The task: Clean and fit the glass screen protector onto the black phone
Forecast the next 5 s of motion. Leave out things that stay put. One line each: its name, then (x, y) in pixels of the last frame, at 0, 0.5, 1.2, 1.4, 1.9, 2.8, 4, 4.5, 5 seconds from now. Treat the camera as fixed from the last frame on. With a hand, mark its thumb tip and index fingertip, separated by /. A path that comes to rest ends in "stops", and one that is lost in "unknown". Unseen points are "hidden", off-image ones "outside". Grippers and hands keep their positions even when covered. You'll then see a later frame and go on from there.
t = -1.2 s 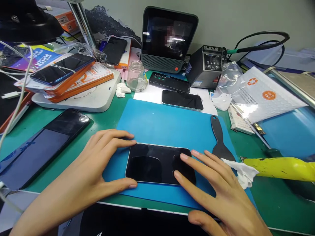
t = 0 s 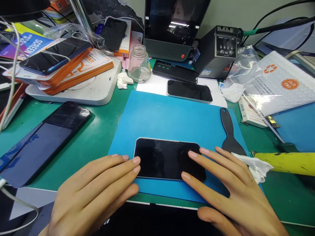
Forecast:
black phone with silver rim and glass protector: (169, 159) (168, 160) (169, 161) (169, 161) (171, 160) (169, 160) (171, 164) (170, 164) (167, 174)
black plastic scraper: (229, 134) (229, 134) (229, 134) (229, 134) (229, 134) (229, 134) (229, 134) (226, 125) (229, 121)
left hand: (122, 179)/(138, 171) (123, 179)/(141, 173) (136, 184)/(155, 171) (136, 181)/(155, 169) (143, 173)/(144, 172) (142, 175)/(141, 175) (145, 172)/(147, 145) (149, 173)/(145, 139) (151, 187)/(144, 147)
right hand: (194, 204)/(181, 176) (194, 209)/(182, 173) (222, 183)/(206, 169) (218, 187)/(204, 170) (179, 199)/(168, 168) (177, 179)/(165, 157) (239, 153)/(241, 132) (233, 133)/(231, 137) (239, 128)/(235, 130)

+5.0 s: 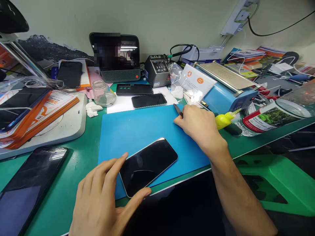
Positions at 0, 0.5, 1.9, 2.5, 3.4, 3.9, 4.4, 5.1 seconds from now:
black phone with silver rim and glass protector: (149, 166) (149, 163) (145, 162) (144, 164) (148, 161) (146, 163) (136, 169) (130, 171)
black plastic scraper: (179, 111) (179, 116) (161, 177) (158, 177) (180, 126) (165, 121) (153, 132) (153, 132)
left hand: (141, 183)/(124, 154) (142, 179)/(125, 152) (141, 179)/(123, 153) (141, 179)/(124, 154) (144, 182)/(123, 152) (136, 176)/(115, 149) (142, 179)/(108, 145) (144, 180)/(91, 143)
right hand: (185, 115)/(186, 116) (179, 123)/(175, 122) (167, 174)/(151, 178) (163, 168)/(147, 173) (184, 128)/(177, 107) (169, 123)/(163, 122) (127, 150)/(112, 157) (116, 148)/(110, 156)

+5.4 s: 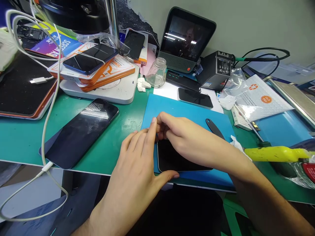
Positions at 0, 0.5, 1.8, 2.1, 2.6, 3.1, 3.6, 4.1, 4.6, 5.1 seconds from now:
black phone with silver rim and glass protector: (179, 159) (185, 159) (189, 159) (188, 157) (189, 158) (186, 156) (184, 155) (184, 153) (184, 155) (178, 156)
black plastic scraper: (215, 129) (215, 129) (264, 146) (273, 147) (244, 136) (236, 172) (218, 168) (213, 167) (215, 167) (211, 161)
white cleaning cloth: (237, 144) (237, 144) (237, 144) (237, 144) (203, 128) stops
left hand: (173, 169)/(158, 118) (169, 169)/(160, 124) (176, 168)/(162, 126) (176, 169)/(163, 129) (176, 169)/(164, 129) (174, 169)/(164, 129) (172, 170)/(164, 128) (177, 166)/(165, 127) (172, 169)/(162, 129) (171, 166)/(162, 129)
right hand: (163, 129)/(159, 134) (165, 130)/(156, 126) (236, 139)/(242, 138) (253, 139)/(245, 142) (241, 128)/(216, 135) (213, 177)/(212, 172) (196, 171)/(197, 166) (189, 166)/(191, 163) (189, 165)/(191, 162) (182, 161)/(186, 160)

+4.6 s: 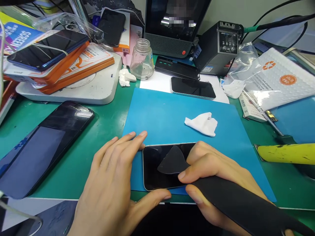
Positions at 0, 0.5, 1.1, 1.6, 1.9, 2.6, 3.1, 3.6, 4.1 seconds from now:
black phone with silver rim and glass protector: (173, 167) (167, 168) (161, 169) (160, 172) (163, 170) (164, 167) (170, 165) (163, 167) (159, 165)
black plastic scraper: (217, 191) (209, 181) (191, 171) (193, 178) (195, 181) (189, 180) (185, 158) (181, 163) (179, 168)
left hand: (161, 183)/(143, 134) (159, 179)/(143, 134) (160, 175)/(143, 134) (157, 176)/(143, 134) (159, 177)/(145, 138) (166, 185)/(142, 143) (165, 182)/(144, 148) (161, 184)/(146, 151) (161, 180)/(143, 146)
right hand: (181, 180)/(182, 179) (170, 177)/(175, 178) (159, 179)/(163, 176) (163, 177)/(161, 171) (163, 178)/(160, 167) (171, 175)/(166, 166) (186, 150)/(169, 136) (182, 155)/(168, 145) (183, 159)/(167, 150)

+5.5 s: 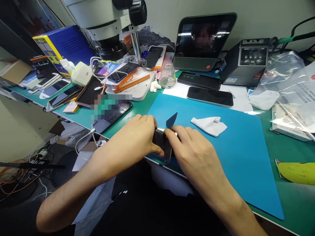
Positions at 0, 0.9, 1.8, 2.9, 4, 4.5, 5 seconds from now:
black phone with silver rim and glass protector: (160, 140) (160, 140) (161, 143) (171, 143) (178, 149) stops
black plastic scraper: (168, 139) (168, 140) (176, 146) (171, 143) (258, 146) (255, 143) (249, 142)
left hand: (161, 151)/(153, 134) (161, 153)/(153, 131) (162, 154)/(153, 131) (160, 149)/(156, 126) (155, 153)/(160, 131) (156, 153)/(166, 129) (157, 151)/(163, 129)
right hand: (175, 138)/(168, 135) (173, 137)/(166, 133) (162, 146)/(161, 141) (157, 145)/(157, 139) (250, 144)/(242, 127) (261, 148)/(241, 136) (250, 146)/(240, 128)

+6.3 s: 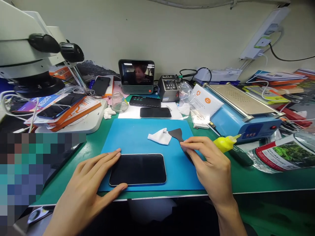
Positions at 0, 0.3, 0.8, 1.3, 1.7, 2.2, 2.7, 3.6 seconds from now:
left hand: (124, 184)/(120, 155) (123, 179)/(120, 154) (123, 178)/(120, 153) (121, 183)/(119, 153) (108, 181)/(113, 169) (164, 211)/(173, 207) outside (131, 215)/(142, 220)
right hand: (185, 144)/(181, 146) (184, 145)/(180, 146) (184, 144)/(179, 145) (186, 147)/(183, 141) (203, 190)/(177, 165) outside/(148, 199) outside/(129, 221) outside/(128, 226)

